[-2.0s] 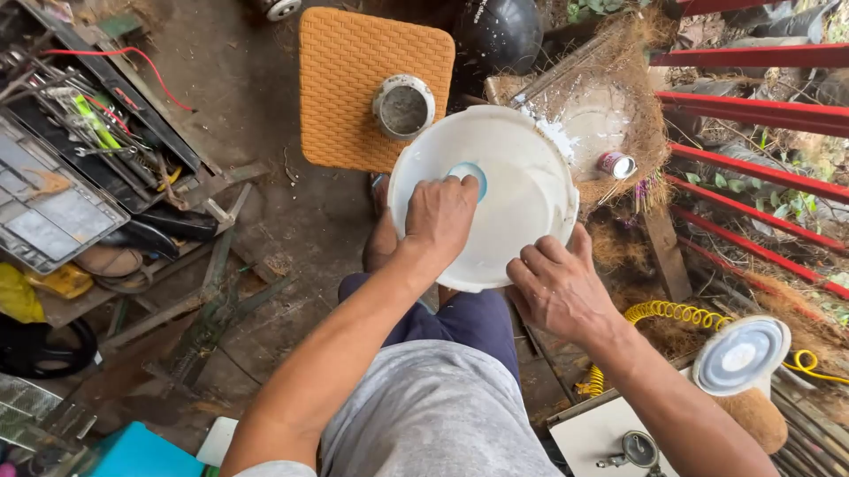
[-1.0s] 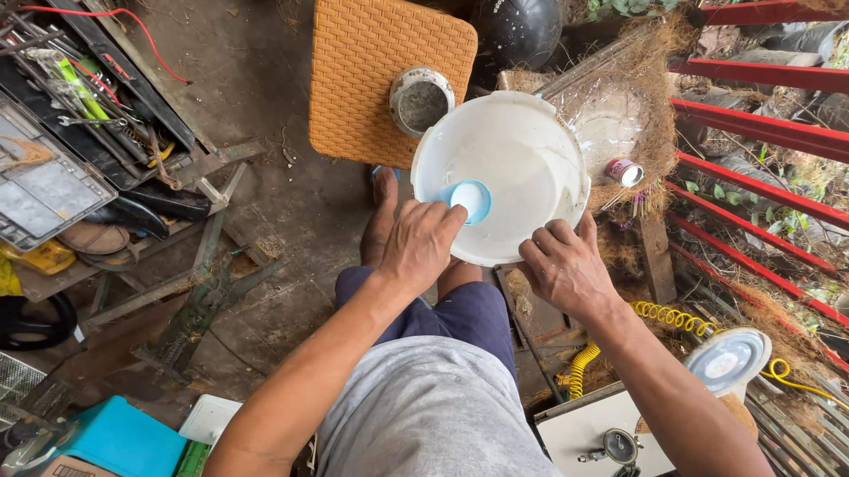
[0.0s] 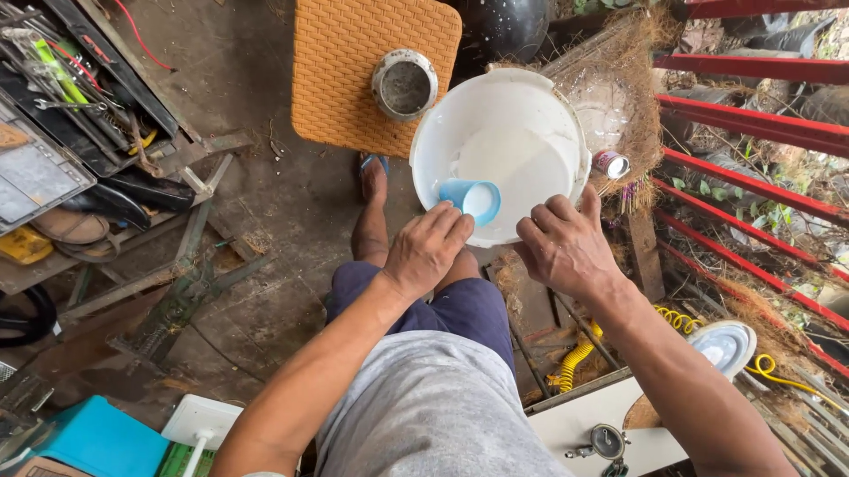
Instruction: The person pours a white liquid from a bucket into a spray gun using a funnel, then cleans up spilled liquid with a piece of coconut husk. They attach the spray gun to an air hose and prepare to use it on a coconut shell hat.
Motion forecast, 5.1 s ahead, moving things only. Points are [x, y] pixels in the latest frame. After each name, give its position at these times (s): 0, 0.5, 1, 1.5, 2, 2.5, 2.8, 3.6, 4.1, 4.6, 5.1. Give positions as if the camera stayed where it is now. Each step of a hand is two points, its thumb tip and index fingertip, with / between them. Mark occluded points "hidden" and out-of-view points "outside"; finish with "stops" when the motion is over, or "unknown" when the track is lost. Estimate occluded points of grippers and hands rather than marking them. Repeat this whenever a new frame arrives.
white plastic bucket: [500, 158] [490, 148] [480, 141] [472, 138] [476, 129] [508, 146] [547, 161] [652, 147] [637, 151] [642, 136] [642, 136]
small blue cup with wire handle: [474, 200] [467, 197] [463, 189] [455, 182] [453, 178] [485, 176] [555, 173] [605, 149] [585, 142] [517, 144] [450, 116]
left hand: [462, 227]/[467, 223] [444, 219]/[453, 215] [438, 213]/[450, 207] [429, 207]/[443, 198] [430, 203]/[443, 196] [458, 197]/[475, 195] [521, 188]/[542, 188] [567, 166]/[581, 169] [548, 158]/[562, 161] [488, 158]/[506, 159] [423, 131]/[434, 128]
right hand: [521, 238]/[535, 238] [510, 226]/[527, 222] [495, 214]/[521, 200] [486, 200]/[512, 188] [498, 204]/[523, 189] [538, 232]/[556, 222] [562, 246]/[578, 243] [626, 182]/[633, 196] [591, 180]/[602, 183] [484, 172]/[529, 112] [435, 151]/[456, 105]

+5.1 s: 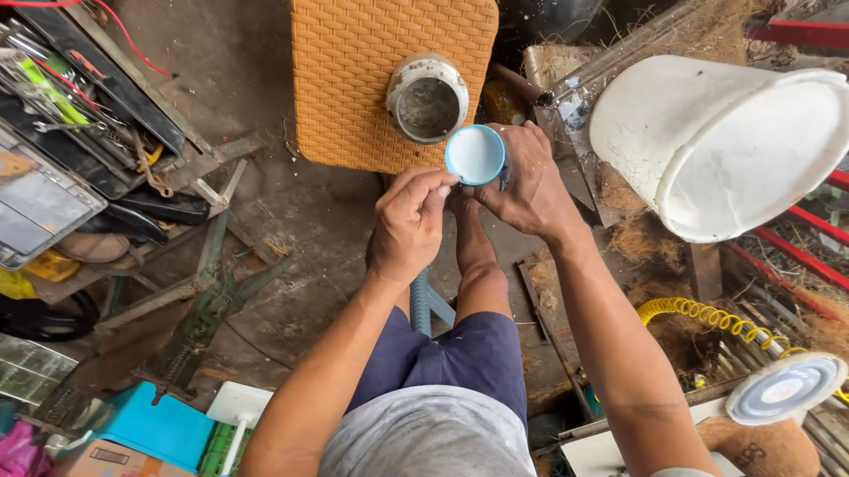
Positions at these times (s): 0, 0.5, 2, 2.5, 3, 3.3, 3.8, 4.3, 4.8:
white plastic bucket: [719, 143] [719, 143] [719, 143] [719, 143] [719, 143] [719, 143] [733, 138] [595, 204] [523, 201]
small blue cup with wire handle: [475, 155] [462, 145] [447, 125] [457, 134] [566, 178] [643, 189] [565, 221] [420, 266] [390, 268]
left hand: [441, 181]/[455, 179] [413, 151]/[418, 138] [405, 139]/[406, 138] [423, 158]/[417, 147] [524, 202]/[525, 194] [598, 215]/[599, 204] [532, 254]/[529, 246] [399, 299]/[399, 293] [372, 299]/[372, 294]
right hand: [456, 194]/[483, 133] [441, 169]/[469, 123] [460, 128]/[481, 122] [487, 136]/[481, 134] [604, 208]/[606, 184] [701, 252]/[711, 223] [728, 239]/[738, 243] [638, 300]/[685, 289] [553, 291]/[598, 257]

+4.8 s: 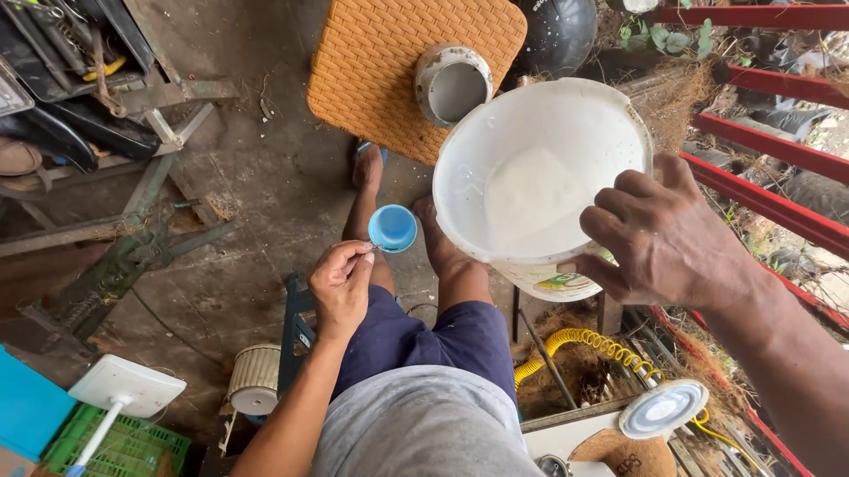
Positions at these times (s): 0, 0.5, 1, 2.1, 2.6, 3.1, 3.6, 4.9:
white plastic bucket: [544, 183] [525, 187] [517, 187] [514, 190] [514, 188] [515, 189] [515, 188] [535, 181]
small blue cup with wire handle: [393, 228] [334, 208] [293, 196] [288, 194] [288, 191] [286, 191] [283, 188] [275, 184]
left hand: [368, 255]/[370, 249] [312, 241]/[311, 234] [276, 230]/[272, 224] [270, 226]/[267, 221] [270, 224]/[267, 218] [268, 223]/[265, 218] [266, 221]/[260, 215] [259, 217]/[256, 211]
right hand: [566, 261]/[610, 235] [545, 251]/[591, 217] [530, 238]/[577, 203] [527, 226]/[576, 192] [525, 218]/[573, 183] [529, 209]/[572, 179] [531, 194]/[571, 167] [516, 141]/[556, 114]

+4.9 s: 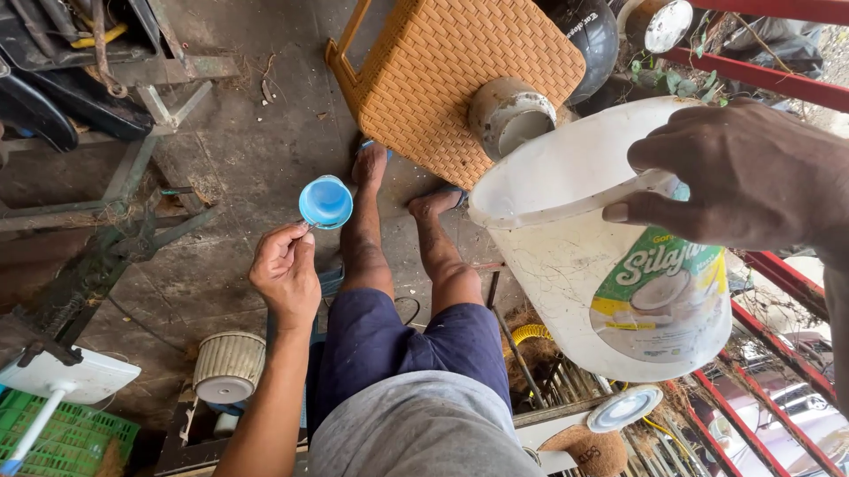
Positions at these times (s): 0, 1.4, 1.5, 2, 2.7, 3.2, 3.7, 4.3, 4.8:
white plastic bucket: [608, 238] [621, 236] [622, 236] [622, 234] [623, 237] [687, 321] [756, 387] [803, 434] [704, 344]
small blue cup with wire handle: [325, 203] [322, 195] [322, 195] [324, 193] [353, 197] [772, 353] [792, 433] [533, 152] [533, 152]
left hand: [305, 237]/[303, 230] [303, 230]/[301, 225] [302, 230]/[301, 225] [303, 229]/[301, 224] [326, 234]/[324, 228] [723, 361]/[742, 369] [778, 421]/[796, 435] [699, 363]/[708, 328] [654, 314]/[677, 286]
right hand: [619, 214]/[651, 189] [616, 166]/[657, 151] [615, 164]/[657, 152] [614, 159]/[658, 148] [644, 345]/[674, 331] [652, 396]/[655, 396] [667, 416]/[674, 423] [694, 432]/[677, 429] [676, 420]/[690, 416]

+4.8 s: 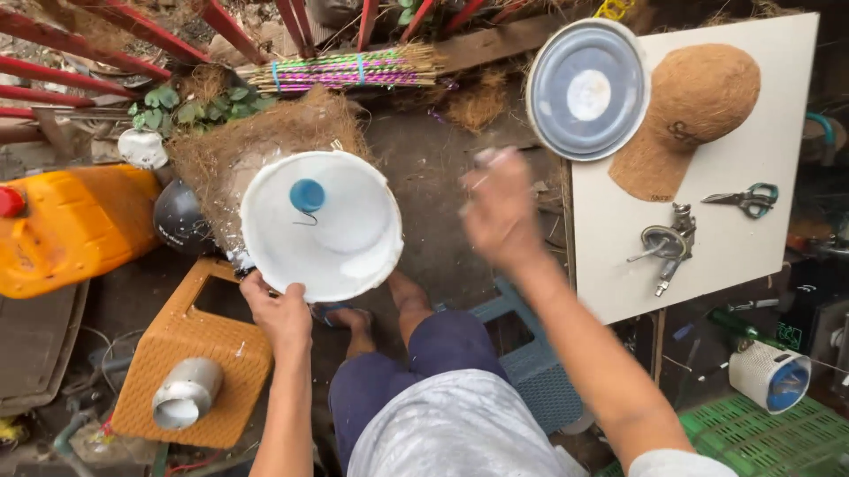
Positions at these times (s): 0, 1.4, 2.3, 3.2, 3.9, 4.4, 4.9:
white plastic bucket: [322, 225] [248, 184] [315, 156] stops
round bucket lid: [588, 90] [359, 129] [207, 174] [217, 198] stops
flat wooden stick: hidden hidden hidden [333, 189] [333, 189] [325, 172] [329, 176]
left hand: [300, 287]/[263, 272] [257, 251]/[223, 249] [195, 256]/[185, 241] [211, 246]/[186, 256] [325, 352]/[296, 340] [349, 227]/[346, 211] [341, 241]/[342, 223]
right hand: [472, 199]/[464, 179] [423, 120]/[419, 120] [250, 108]/[249, 110] [265, 146]/[269, 132] [382, 186]/[386, 178] [363, 183]/[371, 181] [367, 187]/[371, 190]

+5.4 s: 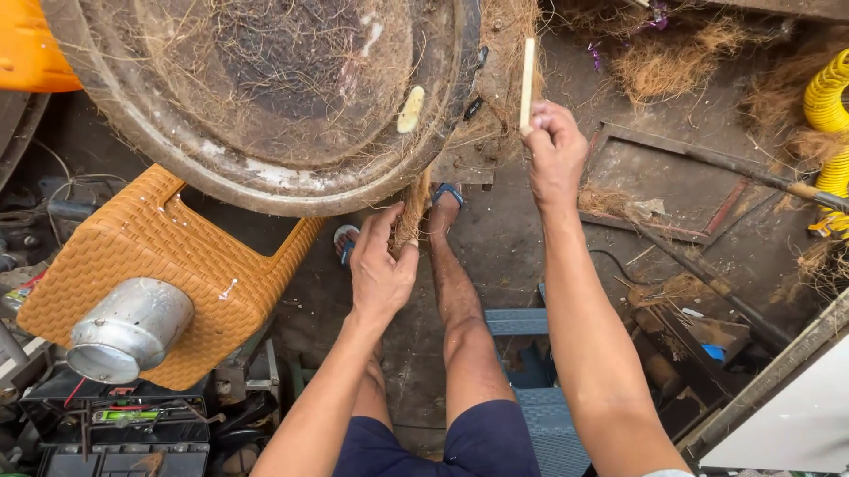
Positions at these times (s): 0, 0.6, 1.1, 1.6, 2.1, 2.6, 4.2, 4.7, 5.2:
piece of coconut husk fiber: [414, 208] [393, 237] [377, 226] [374, 175] [371, 128] [317, 144] hidden [310, 150] hidden
left hand: [403, 244]/[398, 203] [405, 242]/[374, 216] [381, 246]/[379, 216] [360, 311]/[353, 274] [331, 387]/[333, 362] [329, 392]/[334, 369] [337, 382]/[341, 363] [333, 382]/[336, 362] [341, 379]/[342, 361]
right hand: [527, 127]/[525, 133] [447, 149]/[454, 125] [404, 221]/[391, 207] [438, 141]/[439, 153] [388, 126]/[385, 121] [327, 167]/[323, 152] [473, 141]/[467, 130] [326, 176]/[317, 167] [410, 200]/[387, 175]

